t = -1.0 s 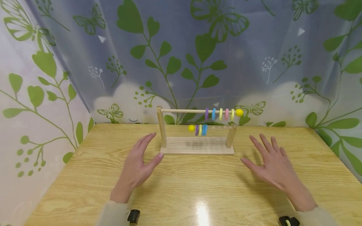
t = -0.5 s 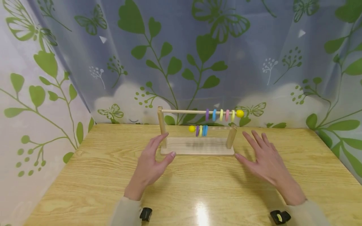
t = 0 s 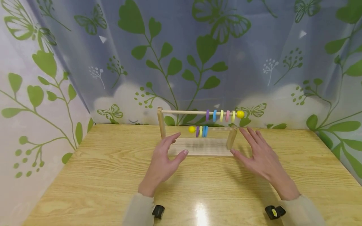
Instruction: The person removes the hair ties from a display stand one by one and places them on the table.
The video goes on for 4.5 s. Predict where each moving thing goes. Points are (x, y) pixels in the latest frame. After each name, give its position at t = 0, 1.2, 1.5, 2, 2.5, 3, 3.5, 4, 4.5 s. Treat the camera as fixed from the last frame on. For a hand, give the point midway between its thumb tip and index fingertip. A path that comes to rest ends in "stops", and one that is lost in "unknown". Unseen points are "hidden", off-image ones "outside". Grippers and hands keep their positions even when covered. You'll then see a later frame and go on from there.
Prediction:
purple hair tie: (197, 132) (197, 132) (197, 132) (198, 131) (198, 131) (197, 130) (196, 130) (194, 130) (190, 129)
left hand: (184, 141) (196, 135) (197, 135) (198, 134) (199, 133) (197, 134) (195, 134) (194, 133) (190, 131)
right hand: (233, 137) (230, 129) stops

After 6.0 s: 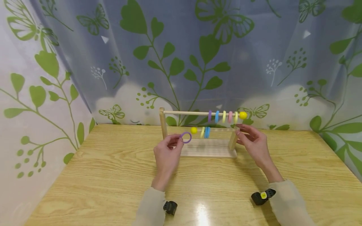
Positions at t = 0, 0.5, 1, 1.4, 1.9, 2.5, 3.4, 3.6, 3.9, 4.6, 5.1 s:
purple hair tie: (186, 137) (187, 145) (182, 151) (179, 155) (176, 162) (174, 166) stops
left hand: (182, 137) (183, 142) (179, 148) (176, 151) (173, 157) (172, 160) (172, 160) (173, 159) (177, 156) (187, 148) (193, 144)

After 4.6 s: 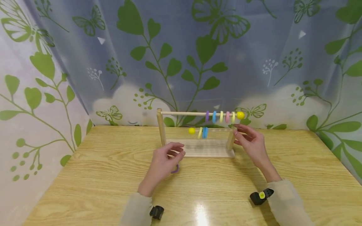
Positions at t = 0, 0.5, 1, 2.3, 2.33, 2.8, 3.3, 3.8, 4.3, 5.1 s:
yellow hair tie: (200, 132) (200, 132) (200, 132) (200, 132) (200, 133) (200, 132) (200, 132) (198, 131) (195, 131) (188, 131)
left hand: (185, 148) (191, 145) (195, 142) (199, 134) (199, 134) (199, 134) (199, 134) (197, 133) (195, 133) (188, 133)

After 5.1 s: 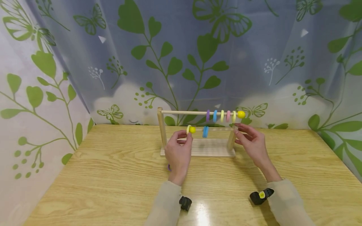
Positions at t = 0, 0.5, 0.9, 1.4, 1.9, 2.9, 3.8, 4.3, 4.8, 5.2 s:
yellow hair tie: (189, 131) (186, 133) (184, 135) (182, 139) (182, 146) (186, 158) (186, 164) stops
left hand: (189, 132) (185, 133) (182, 134) (179, 137) (179, 143) (183, 154) (184, 158) (183, 156) (186, 150) (190, 144)

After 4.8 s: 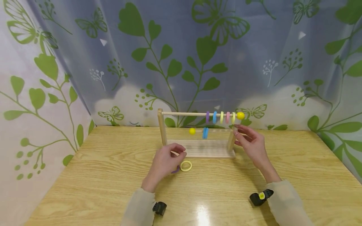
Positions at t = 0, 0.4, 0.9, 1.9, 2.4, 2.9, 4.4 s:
blue hair tie: (204, 133) (204, 133) (204, 133) (205, 133) (205, 133) (205, 133) (196, 131)
left hand: (186, 151) (190, 145) (196, 141) (206, 136) (208, 137) (205, 137) (197, 134)

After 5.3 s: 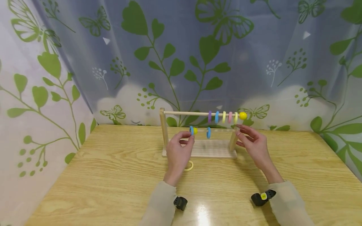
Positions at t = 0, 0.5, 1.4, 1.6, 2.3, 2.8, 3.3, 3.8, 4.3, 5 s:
blue hair tie: (192, 131) (188, 133) (186, 138) (187, 141) (192, 149) (196, 155) (198, 160) (199, 163) stops
left hand: (193, 134) (187, 134) (183, 137) (183, 138) (188, 145) (192, 151) (195, 153) (197, 156) (197, 158) (196, 153)

